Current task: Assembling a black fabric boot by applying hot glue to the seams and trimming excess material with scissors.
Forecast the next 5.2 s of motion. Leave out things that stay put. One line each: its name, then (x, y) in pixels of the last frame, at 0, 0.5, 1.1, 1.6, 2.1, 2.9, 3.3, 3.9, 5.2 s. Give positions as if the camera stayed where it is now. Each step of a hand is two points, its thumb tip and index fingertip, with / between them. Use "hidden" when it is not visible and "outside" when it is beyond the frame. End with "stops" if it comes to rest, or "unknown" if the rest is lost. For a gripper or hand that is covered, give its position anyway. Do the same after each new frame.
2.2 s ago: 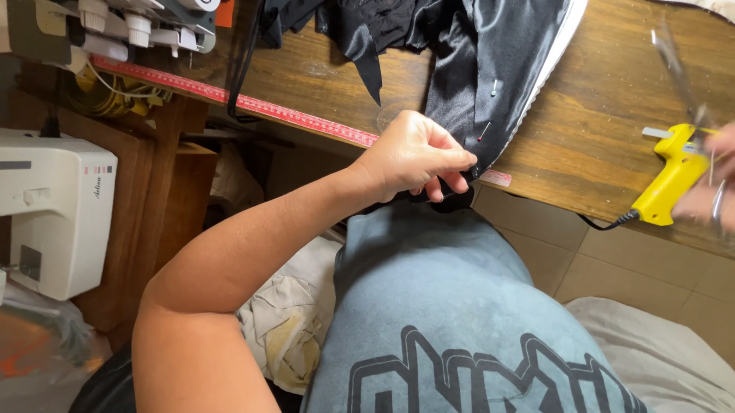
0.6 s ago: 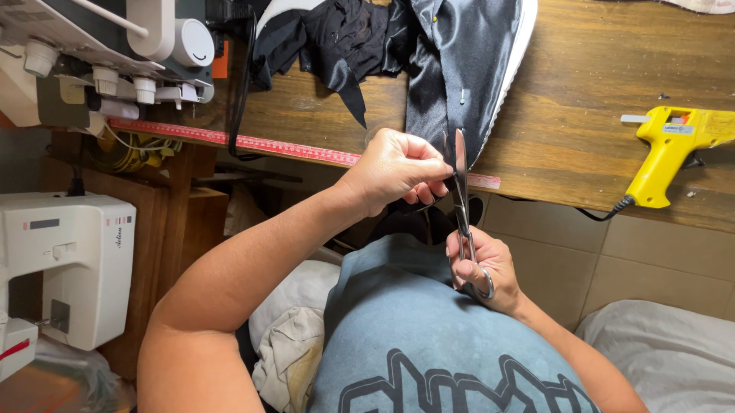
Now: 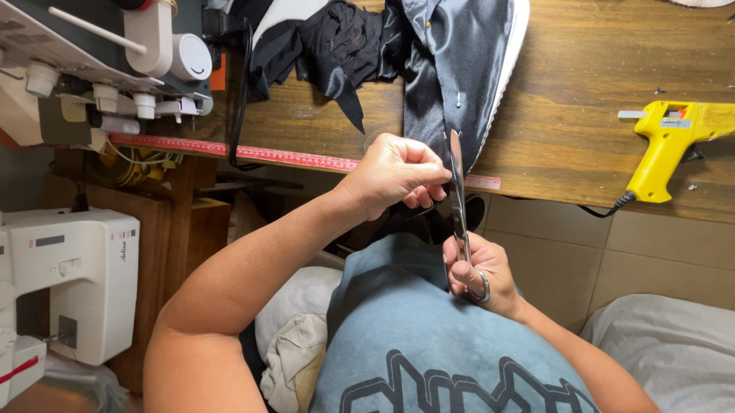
metal scissors: (461, 218) (452, 211) (448, 210) (439, 216) (475, 248) (421, 188) (424, 176) (411, 183) (513, 87)
black satin boot with white sole: (457, 83) (456, 84) (452, 86) (452, 86) (452, 86) (452, 93) (452, 91) (452, 99) (452, 99)
small black fabric scrap: hidden hidden hidden hidden hidden (457, 141) (456, 141) (440, 138) hidden
left hand: (447, 177)/(444, 180) (444, 182)/(443, 185) (429, 185)/(430, 187) (424, 182)/(418, 146) (453, 158)/(456, 126) (438, 136)/(438, 134) (439, 135)/(440, 135) (417, 136)/(420, 136) (364, 22)/(365, 7)
right hand: (451, 265)/(444, 261) (450, 250)/(438, 248) (442, 255)/(439, 255) (473, 268)/(451, 261) (520, 309)/(504, 296) (474, 236)/(442, 241) (455, 224)/(441, 232) (434, 239)/(442, 250) (551, 175)/(556, 159)

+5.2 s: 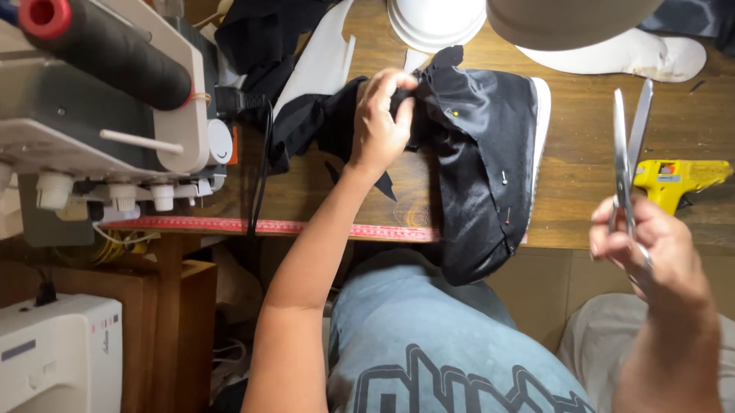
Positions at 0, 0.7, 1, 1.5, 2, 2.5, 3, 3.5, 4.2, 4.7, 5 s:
metal scissors: (625, 195) (530, 211) (532, 221) (571, 237) (578, 244) (549, 225) (565, 161) stops
yellow hot glue gun: (672, 180) (672, 180) (672, 180) (672, 180) (672, 180) (672, 180) (672, 180) (682, 188) (615, 293) (616, 270) (634, 292)
black satin boot with white sole: (485, 166) (488, 171) (487, 166) (491, 171) (501, 181) (464, 186) (473, 198) (504, 174) (500, 165) (509, 171) (510, 171)
left hand: (405, 101)/(411, 90) (463, 125)/(467, 138) (459, 130)/(446, 104) (460, 98)/(476, 25) (494, 115)/(511, 83) (442, 125)/(441, 108) (473, 220)/(558, 184) (501, 196)/(549, 118) (547, 170)/(559, 168) (552, 158)/(550, 155) (540, 178)/(547, 161)
right hand: (613, 242)/(598, 219) (553, 256)/(530, 253) (540, 276)/(535, 266) (544, 268)/(576, 248) (507, 255)/(556, 251) (510, 253)/(548, 229) (564, 194)/(576, 177) (648, 206)/(696, 208) (574, 293)/(579, 282) (579, 274)/(568, 268) (595, 286)/(593, 283)

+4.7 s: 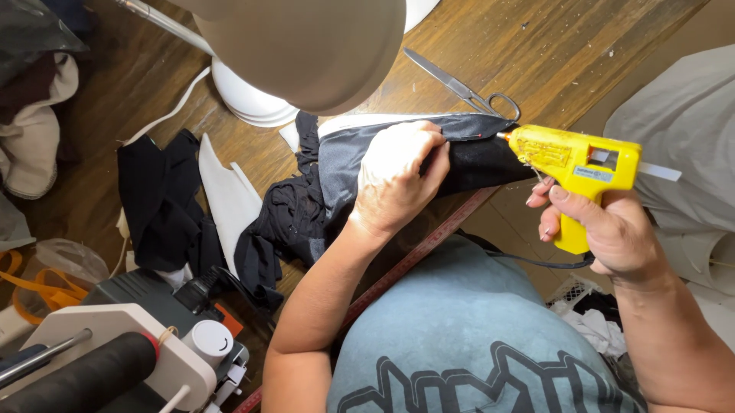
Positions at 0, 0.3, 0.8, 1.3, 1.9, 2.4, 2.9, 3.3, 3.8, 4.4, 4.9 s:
yellow hot glue gun: (578, 166) (607, 170) (525, 50) (520, 55) (520, 55) (520, 55) (520, 55) (533, 43) (527, 189) (516, 187) (566, 172)
left hand: (444, 141)/(440, 142) (450, 162)/(443, 148) (435, 148)/(427, 153) (414, 117)/(416, 98) (378, 30)/(384, 11) (389, 0)/outside (440, 161)/(448, 115) (431, 146)/(429, 145) (428, 145)/(423, 140) (420, 146)/(422, 135) (419, 149)/(429, 135)
right hand: (554, 193)/(543, 192) (576, 189)/(572, 186) (524, 81)/(556, 32) (478, 136)/(483, 130) (519, 34)/(532, 42) unknown

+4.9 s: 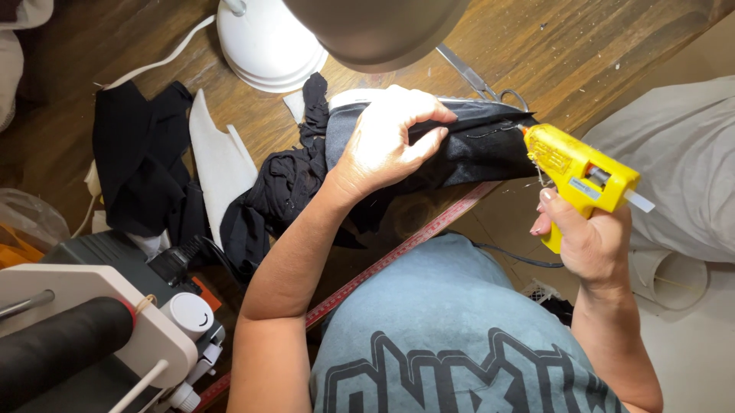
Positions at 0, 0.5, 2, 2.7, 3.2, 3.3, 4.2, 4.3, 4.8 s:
yellow hot glue gun: (578, 172) (587, 163) (593, 176) (590, 163) (589, 164) (591, 162) (618, 165) (606, 169) (526, 176)
black satin boot with white sole: (442, 142) (440, 141) (448, 146) (425, 145) (436, 143) stops
left hand: (441, 133)/(453, 120) (460, 149)/(464, 130) (486, 130)/(527, 63) (529, 200)/(551, 96) (488, 151)/(500, 127) (480, 157)/(485, 137) (415, 159)/(408, 134) (407, 177)/(405, 169) (423, 186)/(412, 140)
right hand: (548, 194)/(552, 207) (556, 185)/(555, 191) (561, 196)/(560, 179) (560, 177)/(547, 163) (559, 177)/(543, 166) (555, 179)/(546, 162) (576, 172)/(584, 168) (562, 177)/(573, 176) (493, 194)/(494, 176)

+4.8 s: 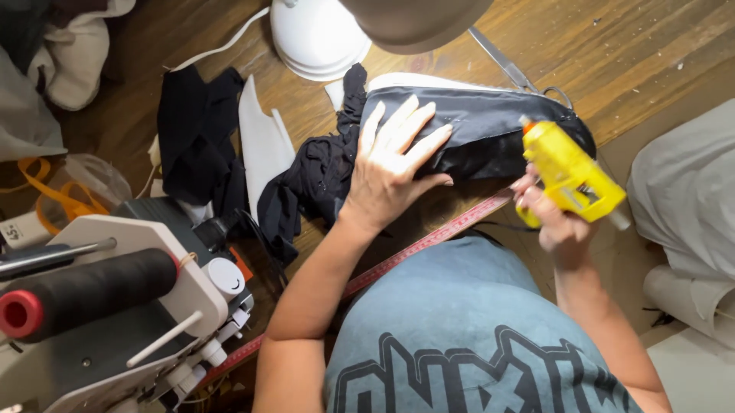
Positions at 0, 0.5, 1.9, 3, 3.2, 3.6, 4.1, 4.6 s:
yellow hot glue gun: (566, 174) (534, 192) (539, 173) (576, 190) (581, 194) (585, 201) (612, 209) (686, 206)
black satin boot with white sole: (471, 132) (474, 120) (475, 122) (480, 122) (485, 121) (484, 125) (486, 123) (473, 129)
left hand: (455, 176)/(447, 128) (444, 157)/(439, 147) (441, 127)/(438, 127) (494, 130)/(474, 81) (493, 142)/(477, 72) (508, 121)/(489, 73) (543, 132)/(501, 84) (548, 251)/(571, 247)
right hand: (528, 190)/(531, 172) (496, 202)/(504, 196) (502, 189)/(501, 195) (534, 200)/(534, 183) (538, 205)/(537, 188) (541, 210)/(541, 193) (564, 216)/(566, 199) (624, 212)/(629, 194)

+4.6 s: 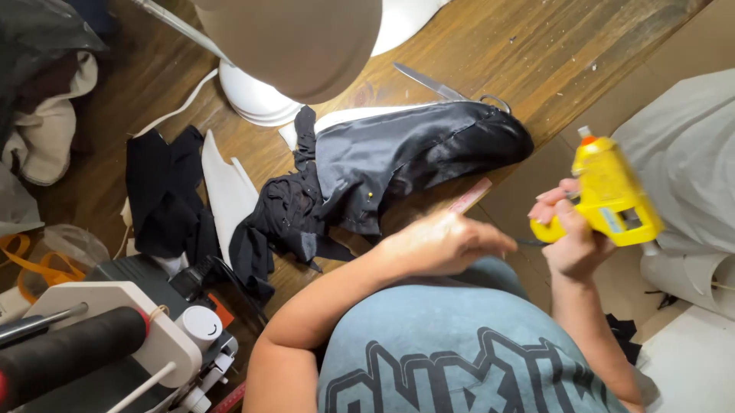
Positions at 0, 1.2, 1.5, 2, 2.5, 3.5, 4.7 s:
yellow hot glue gun: (609, 195) (551, 41) stops
left hand: (495, 255)/(514, 248) (490, 217)/(485, 227) (507, 236)/(513, 224) (490, 234)/(497, 230) (468, 233)/(477, 223) (505, 239)/(518, 241) (525, 258)/(505, 247)
right hand: (562, 207)/(565, 189) (570, 87)/(605, 57) (559, 148)/(567, 140) (423, 173)/(456, 77) (486, 170)/(511, 109) (504, 241)/(504, 257) (538, 279)/(500, 194)

